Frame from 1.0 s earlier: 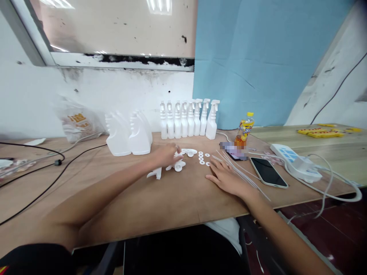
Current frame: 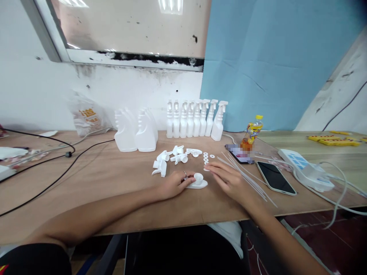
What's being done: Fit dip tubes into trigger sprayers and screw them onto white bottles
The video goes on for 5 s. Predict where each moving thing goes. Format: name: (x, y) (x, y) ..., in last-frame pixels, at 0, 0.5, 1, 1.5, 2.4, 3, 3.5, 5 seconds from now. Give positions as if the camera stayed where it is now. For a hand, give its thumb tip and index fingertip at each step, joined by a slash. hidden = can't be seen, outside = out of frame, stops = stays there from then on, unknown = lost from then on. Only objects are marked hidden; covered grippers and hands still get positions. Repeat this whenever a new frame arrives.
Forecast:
white trigger sprayer: (197, 182) (197, 182) (196, 182) (196, 182) (197, 183) (197, 183) (196, 184) (246, 146)
thin translucent dip tube: hidden hidden hidden (240, 173) (226, 139) (223, 143) (220, 144) (209, 147)
small white ring gasket: (206, 170) (199, 176) hidden hidden hidden hidden hidden hidden
left hand: (194, 179)/(200, 177) (195, 183)/(197, 179) (194, 188)/(197, 181) (193, 189)/(198, 179) (196, 189)/(198, 179) (196, 189)/(199, 177) (196, 190)/(200, 177) (155, 117)/(144, 110)
right hand: (214, 173)/(203, 168) (203, 188)/(198, 179) (207, 183)/(198, 170) (227, 162)/(229, 164) (206, 157)/(204, 164) (201, 166)/(200, 173) (200, 166)/(200, 174) (234, 153)/(233, 144)

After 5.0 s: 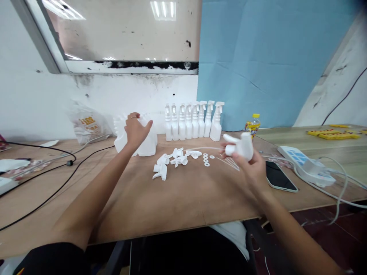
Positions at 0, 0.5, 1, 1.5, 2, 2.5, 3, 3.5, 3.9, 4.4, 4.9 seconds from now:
white trigger sprayer: (241, 146) (277, 136) (269, 138) (215, 158) (206, 169) (206, 169) (206, 171) (207, 177) (203, 176) (207, 177) (208, 179)
white plastic bottle: (146, 141) (153, 136) (157, 151) (156, 165) (159, 175) (159, 177) (160, 178) (160, 179) (157, 177) (160, 179) (161, 179)
thin translucent dip tube: (206, 148) (235, 132) (226, 137) (199, 163) hidden hidden hidden hidden hidden hidden hidden
left hand: (152, 122)/(142, 115) (160, 141)/(153, 127) (165, 153)/(163, 140) (175, 173)/(185, 158) (180, 184)/(191, 168) (181, 186)/(191, 169) (181, 188)/(191, 170) (181, 191)/(191, 174) (181, 187)/(187, 173) (183, 191)/(190, 175) (185, 192)/(190, 176)
right hand: (231, 153)/(230, 144) (275, 138)/(259, 134) (266, 142)/(259, 137) (209, 164)/(208, 157) (197, 176)/(200, 165) (196, 179)/(201, 164) (196, 178)/(200, 166) (194, 182)/(201, 179) (194, 186)/(195, 172) (194, 187)/(203, 193) (193, 187)/(194, 185)

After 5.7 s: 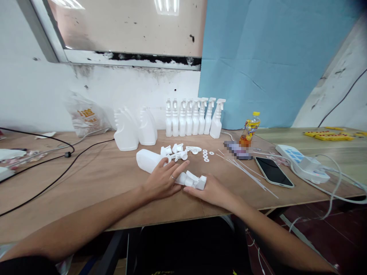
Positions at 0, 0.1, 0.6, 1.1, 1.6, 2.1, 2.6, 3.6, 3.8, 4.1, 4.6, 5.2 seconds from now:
white trigger sprayer: (198, 182) (198, 182) (201, 182) (201, 184) (202, 182) (198, 172) (198, 171) (198, 176) (199, 176) (199, 175) (198, 172) (236, 141)
white plastic bottle: (159, 166) (159, 166) (157, 169) (158, 168) (160, 166) (154, 164) (155, 164) (155, 166) (156, 166) (155, 165) (154, 165) (189, 160)
left hand: (183, 181)/(188, 162) (183, 181)/(190, 165) (183, 185)/(191, 171) (183, 185)/(192, 172) (183, 184)/(192, 171) (178, 177)/(189, 164) (177, 177)/(187, 163) (179, 179)/(189, 167) (179, 178)/(189, 167) (178, 179)/(189, 166) (179, 178)/(190, 161) (179, 174)/(178, 162)
right hand: (187, 190)/(191, 190) (187, 190)/(192, 190) (187, 190)/(192, 191) (186, 192)/(192, 193) (186, 193)/(189, 188) (197, 175)/(196, 171) (202, 175)/(198, 168) (199, 177)/(202, 178) (199, 177)/(202, 178) (199, 176)/(202, 176) (196, 178)/(197, 172) (243, 145)/(245, 141)

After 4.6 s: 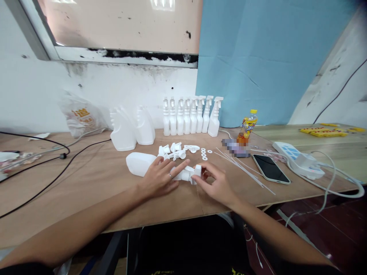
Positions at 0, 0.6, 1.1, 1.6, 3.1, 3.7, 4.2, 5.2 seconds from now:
white trigger sprayer: (195, 173) (235, 141) (254, 111) (220, 103) (216, 102) stops
white trigger sprayer: hidden hidden hidden (164, 164) (183, 174) (185, 176) (187, 179) (187, 179)
white plastic bottle: (151, 167) (188, 161) (198, 137) (211, 128) stops
small white ring gasket: (210, 151) (210, 151) (210, 151) (210, 151) (207, 147) (188, 170) hidden hidden
left hand: (177, 177)/(188, 161) (178, 173)/(176, 161) (183, 176)/(187, 163) (167, 159)/(162, 153) (183, 176)/(185, 166) (185, 181)/(186, 169) (185, 184)/(188, 175) (185, 187)/(188, 174)
right hand: (194, 177)/(195, 172) (241, 144)/(243, 140) (195, 138)/(195, 131) (210, 129)/(216, 124) (208, 147)/(208, 148) (193, 180)/(187, 175) (191, 183)/(188, 179) (234, 160)/(231, 162)

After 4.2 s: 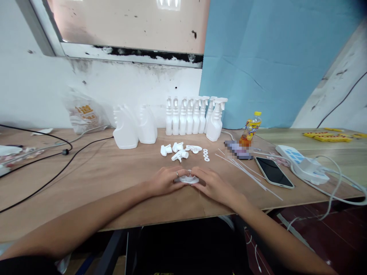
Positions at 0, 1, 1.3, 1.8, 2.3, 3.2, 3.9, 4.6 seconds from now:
white trigger sprayer: (189, 179) (189, 179) (189, 179) (189, 179) (190, 181) (190, 182) (188, 185) (237, 153)
thin translucent dip tube: hidden (234, 162) (243, 151) (221, 152) (222, 144) (204, 142) (183, 154) (206, 150)
left hand: (186, 184)/(190, 176) (187, 187)/(190, 174) (186, 187)/(190, 171) (187, 187)/(191, 171) (188, 189)/(193, 172) (188, 189)/(192, 175) (188, 186)/(190, 176) (137, 139)/(115, 131)
right hand: (193, 183)/(190, 179) (237, 162)/(233, 163) (240, 143)/(234, 138) (211, 161)/(213, 168) (197, 167)/(199, 173) (190, 172)/(195, 179) (201, 180)/(184, 176) (227, 160)/(232, 154)

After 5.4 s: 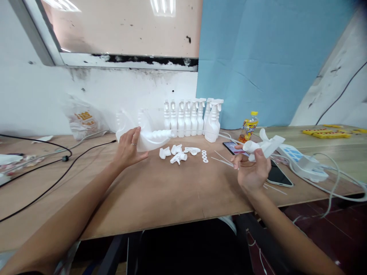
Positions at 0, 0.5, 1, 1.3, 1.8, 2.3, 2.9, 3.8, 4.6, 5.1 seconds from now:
white trigger sprayer: (264, 145) (231, 149) (220, 159) (220, 160) (220, 160) (219, 160) (221, 161) (197, 183) stops
white plastic bottle: (146, 140) (164, 151) (174, 163) (176, 165) (176, 166) (176, 166) (178, 168) (150, 176) stops
thin translucent dip tube: (225, 137) (208, 153) hidden hidden hidden hidden hidden hidden hidden hidden
left hand: (148, 151)/(141, 129) (157, 162)/(161, 143) (165, 176)/(175, 156) (166, 177)/(177, 158) (166, 178)/(177, 158) (166, 178)/(176, 158) (170, 181)/(181, 159) (181, 188)/(190, 169) stops
right hand: (256, 150)/(250, 147) (223, 153)/(223, 150) (210, 167)/(214, 154) (209, 163)/(214, 155) (208, 165)/(215, 153) (207, 165)/(212, 153) (208, 162)/(214, 170) (241, 143)/(235, 143) (241, 147)/(233, 147) (241, 138)/(234, 137)

